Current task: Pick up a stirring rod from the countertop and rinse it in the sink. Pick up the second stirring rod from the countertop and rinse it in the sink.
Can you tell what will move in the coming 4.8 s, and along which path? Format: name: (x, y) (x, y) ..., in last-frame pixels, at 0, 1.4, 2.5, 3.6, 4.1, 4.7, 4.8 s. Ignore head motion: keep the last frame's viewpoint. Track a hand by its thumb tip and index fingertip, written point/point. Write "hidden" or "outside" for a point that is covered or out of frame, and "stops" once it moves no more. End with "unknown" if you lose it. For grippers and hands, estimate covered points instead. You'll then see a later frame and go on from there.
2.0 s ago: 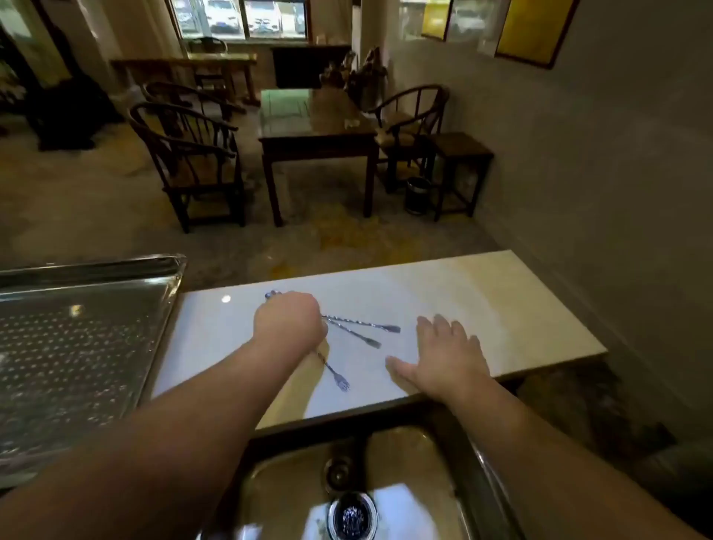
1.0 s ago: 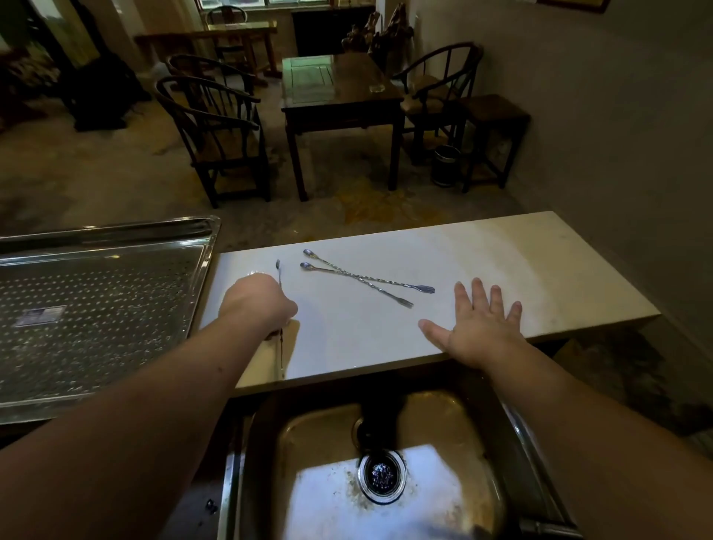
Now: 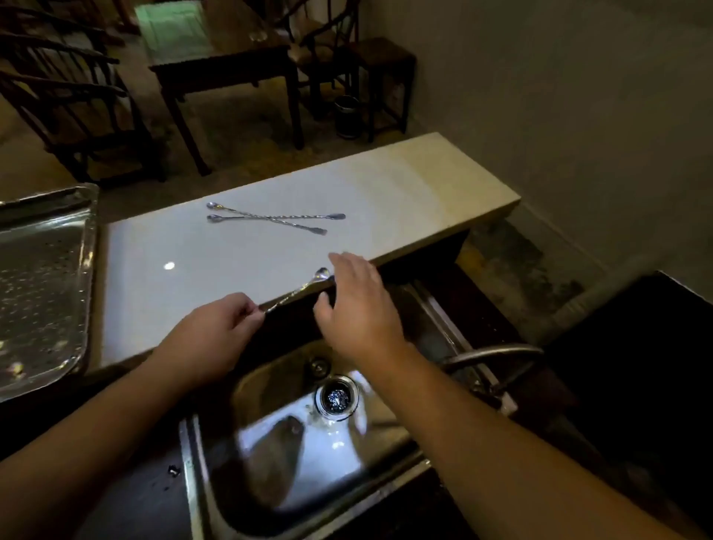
twisted metal stirring rod: (265, 310) (369, 397) (362, 398) (301, 393) (276, 444) stops
left hand: (261, 313)/(254, 323) (360, 400)/(354, 404) (353, 401)/(346, 398) (299, 402)/(295, 412) (272, 441)/(268, 443) (311, 306)/(296, 336) (303, 249)/(298, 275)
right hand: (323, 295)/(335, 255) (403, 373)/(388, 383) (402, 375)/(389, 389) (336, 264)/(352, 239) (339, 243)/(379, 217) (340, 243)/(373, 217) (341, 242)/(373, 216)

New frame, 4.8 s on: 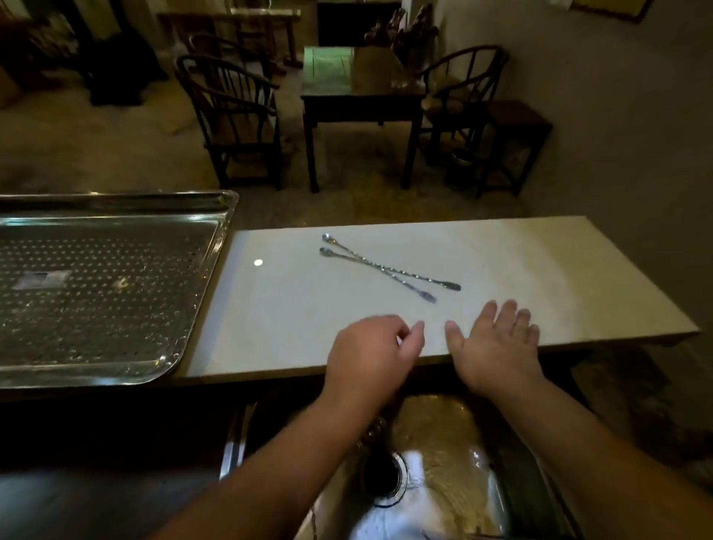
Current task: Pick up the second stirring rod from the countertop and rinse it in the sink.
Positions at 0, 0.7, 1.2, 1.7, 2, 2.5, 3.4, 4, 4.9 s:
twisted metal stirring rod: (390, 269) (386, 254) (394, 376) (440, 514) (434, 516) (442, 524) (433, 519) (371, 491) (311, 502)
left hand: (417, 323)/(400, 346) (373, 251)/(373, 251) (391, 388)/(395, 369) (428, 520)/(427, 509) (421, 515)/(420, 508) (441, 522)/(437, 515) (432, 516)/(425, 513) (383, 479)/(372, 479) (294, 478)/(292, 481)
right hand: (454, 321)/(496, 301) (452, 320)/(495, 300) (457, 393)/(474, 368) (489, 504)/(469, 502) (488, 513)/(467, 512) (499, 522)/(482, 517) (487, 508)/(480, 503) (452, 373)/(472, 345) (445, 313)/(492, 292)

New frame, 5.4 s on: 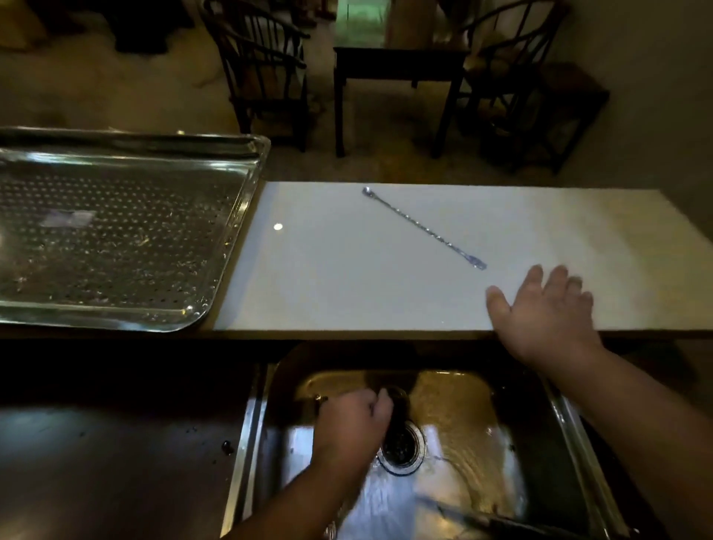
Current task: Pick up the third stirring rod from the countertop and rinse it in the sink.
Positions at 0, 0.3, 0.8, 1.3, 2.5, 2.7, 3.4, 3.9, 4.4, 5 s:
twisted metal stirring rod: (334, 451) (334, 451) (334, 451) (334, 451) (334, 451) (334, 451) (334, 451) (334, 451) (340, 455) (527, 536)
twisted metal stirring rod: (337, 457) (343, 452) (343, 452) (343, 452) (343, 452) (343, 452) (343, 452) (343, 452) (344, 456) (522, 530)
twisted metal stirring rod: (423, 227) (423, 227) (416, 231) (414, 261) (455, 496) (454, 498) (446, 504) (453, 501) (456, 496) (465, 492)
left hand: (383, 393)/(364, 426) (455, 252)/(431, 295) (408, 222)/(394, 221) (415, 265)/(405, 262) (436, 496)/(437, 491) (442, 496)/(441, 494) (436, 496)/(415, 494) (340, 456)/(314, 455) (336, 464)/(328, 460) (437, 476)/(441, 474)
right hand: (497, 287)/(543, 266) (498, 285)/(543, 266) (498, 285)/(542, 265) (509, 299)/(551, 277) (524, 500)/(501, 492) (521, 499)/(501, 490) (525, 496)/(500, 507) (518, 482)/(489, 502) (521, 477)/(493, 496) (527, 494)/(490, 480)

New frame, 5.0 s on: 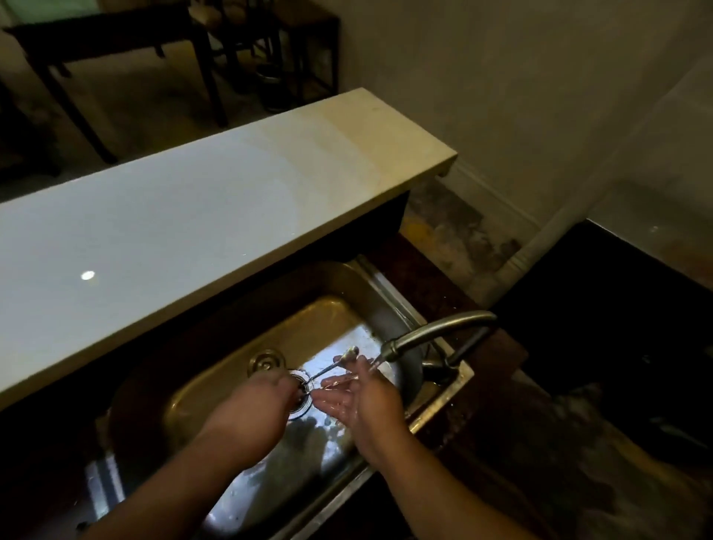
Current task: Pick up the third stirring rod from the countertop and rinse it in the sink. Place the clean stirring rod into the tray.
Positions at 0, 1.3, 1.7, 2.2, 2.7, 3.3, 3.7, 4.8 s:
twisted metal stirring rod: (294, 389) (320, 396) (318, 400) (315, 398) (324, 403) (327, 391) (314, 378) hidden
twisted metal stirring rod: (297, 387) (331, 399) (327, 406) (324, 403) (335, 409) (337, 394) (315, 385) hidden
twisted metal stirring rod: (317, 391) (319, 387) (318, 392) (317, 390) (324, 397) (328, 386) (319, 374) outside
left hand: (293, 396)/(297, 392) (326, 391)/(308, 396) (323, 396)/(308, 403) (324, 391)/(307, 402) (335, 396)/(324, 404) (338, 389)/(318, 401) (331, 371)/(314, 388) unknown
right hand: (358, 359)/(332, 369) (363, 346)/(348, 374) (360, 361)/(354, 379) (359, 349)/(352, 370) (339, 361)/(336, 394) (351, 352)/(353, 378) (383, 325)/(389, 331) outside

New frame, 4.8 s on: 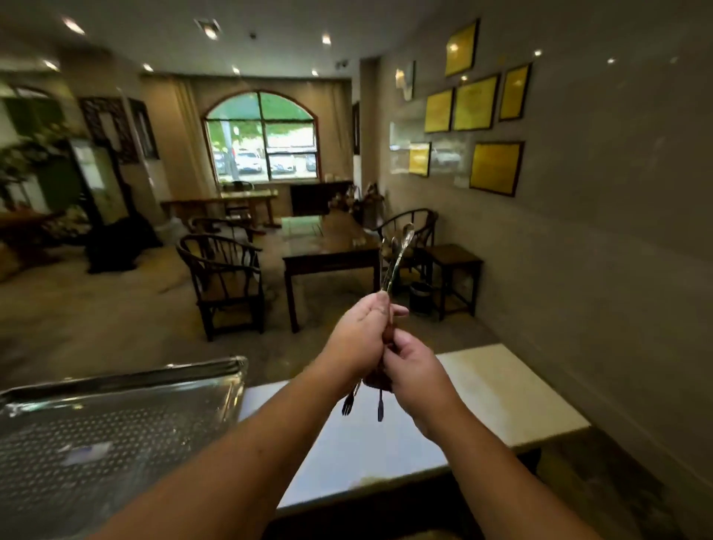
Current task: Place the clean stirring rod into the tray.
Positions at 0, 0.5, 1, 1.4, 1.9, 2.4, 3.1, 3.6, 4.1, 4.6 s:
twisted metal stirring rod: (379, 317) (351, 183) (289, 219) (143, 388) (137, 469) hidden hidden (175, 430) hidden hidden
twisted metal stirring rod: (384, 317) (353, 165) (318, 206) (217, 312) (188, 369) (193, 368) (159, 333) (134, 451) (110, 417) hidden
twisted metal stirring rod: (385, 318) (357, 188) (332, 220) (251, 303) (225, 358) (225, 359) (228, 358) (244, 382) (220, 365) (195, 401)
left hand: (384, 291)/(407, 313) (354, 191)/(357, 188) (283, 195)/(290, 201) (144, 367)/(146, 378) (128, 453)/(118, 460) (164, 405)/(153, 419) (185, 334)/(187, 343) (153, 449)/(157, 449) (214, 347)/(219, 360) (200, 385)/(191, 402)
right hand: (376, 342)/(361, 337) (360, 197)/(331, 191) (336, 230)/(314, 241) (258, 316)/(239, 330) (233, 369)/(214, 384) (231, 372)/(215, 385) (227, 358)/(208, 361) (246, 381)/(229, 387) (220, 360)/(203, 364) (199, 409)/(197, 417)

